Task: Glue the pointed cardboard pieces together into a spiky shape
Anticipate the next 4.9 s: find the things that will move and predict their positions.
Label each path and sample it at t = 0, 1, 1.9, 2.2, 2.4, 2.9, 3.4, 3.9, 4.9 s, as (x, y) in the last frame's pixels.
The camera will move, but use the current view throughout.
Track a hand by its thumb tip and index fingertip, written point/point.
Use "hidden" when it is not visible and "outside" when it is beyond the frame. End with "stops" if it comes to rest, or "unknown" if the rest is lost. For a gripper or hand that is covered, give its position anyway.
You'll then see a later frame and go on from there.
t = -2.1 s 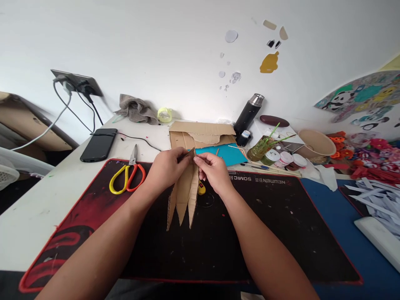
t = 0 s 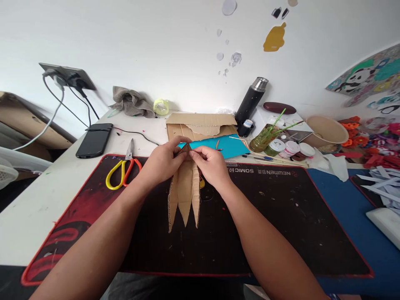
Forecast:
three-pointed brown cardboard piece: (185, 183) (188, 185) (191, 181) (192, 176) (190, 175) (153, 134) (149, 132) (142, 130) (178, 159)
yellow hot glue gun: (201, 182) (201, 182) (201, 182) (201, 182) (201, 182) (201, 182) (185, 167) (203, 147) (219, 132)
left hand: (188, 153)/(191, 144) (189, 153)/(192, 138) (189, 146)/(189, 136) (193, 146)/(191, 137) (194, 153)/(197, 147) (141, 122)/(141, 122) (136, 120)/(137, 122) (128, 120)/(123, 124) (185, 143)/(186, 137)
right hand: (190, 151)/(189, 155) (193, 148)/(190, 151) (197, 142)/(195, 147) (203, 139)/(200, 144) (204, 139)/(201, 143) (191, 149)/(190, 152) (190, 177)/(197, 176) (207, 151)/(209, 156) (215, 136)/(210, 139)

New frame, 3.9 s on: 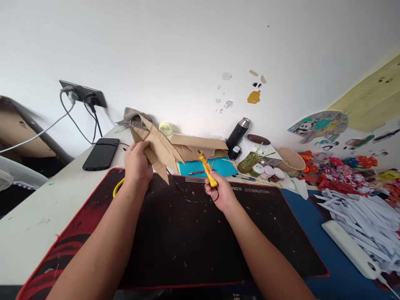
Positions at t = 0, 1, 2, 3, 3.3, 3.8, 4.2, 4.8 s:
three-pointed brown cardboard piece: (159, 150) (186, 176) stops
yellow hot glue gun: (206, 167) (218, 156) (224, 155) (218, 159) (218, 158) (223, 157) stops
left hand: (150, 142)/(143, 144) (193, 163)/(191, 158) (187, 163)/(187, 155) (184, 161)/(184, 153) (186, 161)/(185, 154) stops
right hand: (209, 170)/(209, 174) (215, 159)/(209, 161) (225, 156)/(215, 161) (213, 162)/(213, 181) (213, 161)/(212, 181) (218, 159)/(211, 169) (217, 159)/(210, 170) (216, 160)/(212, 177)

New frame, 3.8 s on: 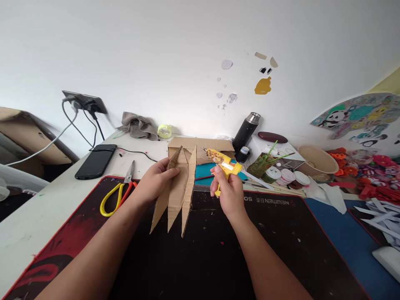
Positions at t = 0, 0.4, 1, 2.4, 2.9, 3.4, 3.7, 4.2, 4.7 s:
three-pointed brown cardboard piece: (179, 186) (178, 186) (179, 186) (181, 178) (181, 175) stops
yellow hot glue gun: (223, 162) (222, 161) (221, 163) (215, 165) (211, 167) (206, 170) stops
left hand: (183, 168)/(184, 162) (183, 167)/(185, 162) (182, 167)/(184, 159) (183, 163)/(183, 158) (182, 162)/(178, 159) (186, 165)/(179, 160) (186, 165)/(179, 159) (181, 164)/(174, 160) (182, 164)/(175, 160)
right hand: (216, 165)/(210, 176) (215, 165)/(209, 178) (214, 166)/(211, 187) (208, 170)/(208, 191) (204, 173)/(204, 186) (199, 176)/(196, 186) (200, 176)/(196, 186) (201, 177)/(196, 188) (201, 177)/(194, 185)

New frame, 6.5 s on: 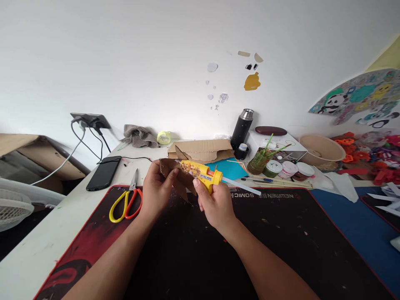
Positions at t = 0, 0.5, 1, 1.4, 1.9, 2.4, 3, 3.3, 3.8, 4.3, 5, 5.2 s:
right hand: (194, 179)/(192, 192) (195, 177)/(195, 194) (195, 178)/(195, 195) (195, 178)/(193, 195) (194, 177)/(192, 194) (194, 178)/(192, 196) (194, 179)/(194, 199) (194, 179)/(197, 202) stops

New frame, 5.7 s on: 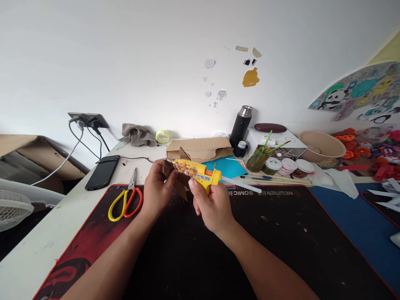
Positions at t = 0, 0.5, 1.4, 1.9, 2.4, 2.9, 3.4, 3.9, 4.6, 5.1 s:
three-pointed brown cardboard piece: (181, 178) (180, 177) (175, 173) (167, 170) (165, 183) stops
yellow hot glue gun: (198, 172) (197, 172) (205, 167) (202, 169) (202, 170) (200, 171) stops
left hand: (177, 170)/(169, 171) (177, 170)/(171, 169) (169, 165)/(164, 159) (160, 163)/(160, 153) (164, 169)/(168, 158) stops
right hand: (189, 179)/(193, 201) (189, 180)/(197, 203) (197, 174)/(197, 193) (194, 176)/(197, 189) (193, 178)/(194, 187) (192, 179)/(193, 184) (189, 179)/(192, 185) stops

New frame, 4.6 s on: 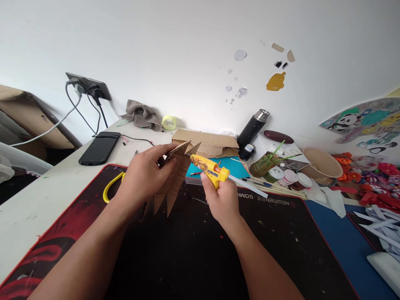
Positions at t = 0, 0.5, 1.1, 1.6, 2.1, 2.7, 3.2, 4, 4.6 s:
yellow hot glue gun: (209, 167) (209, 168) (211, 166) (213, 166) (214, 165) (217, 165) (219, 164) (221, 164) (223, 162)
right hand: (202, 174)/(201, 182) (201, 174)/(201, 184) (203, 173)/(203, 184) (205, 172)/(205, 187) (207, 171)/(205, 181) (209, 170)/(207, 183) (211, 169)/(212, 186) (213, 168)/(209, 179) (214, 167)/(211, 178)

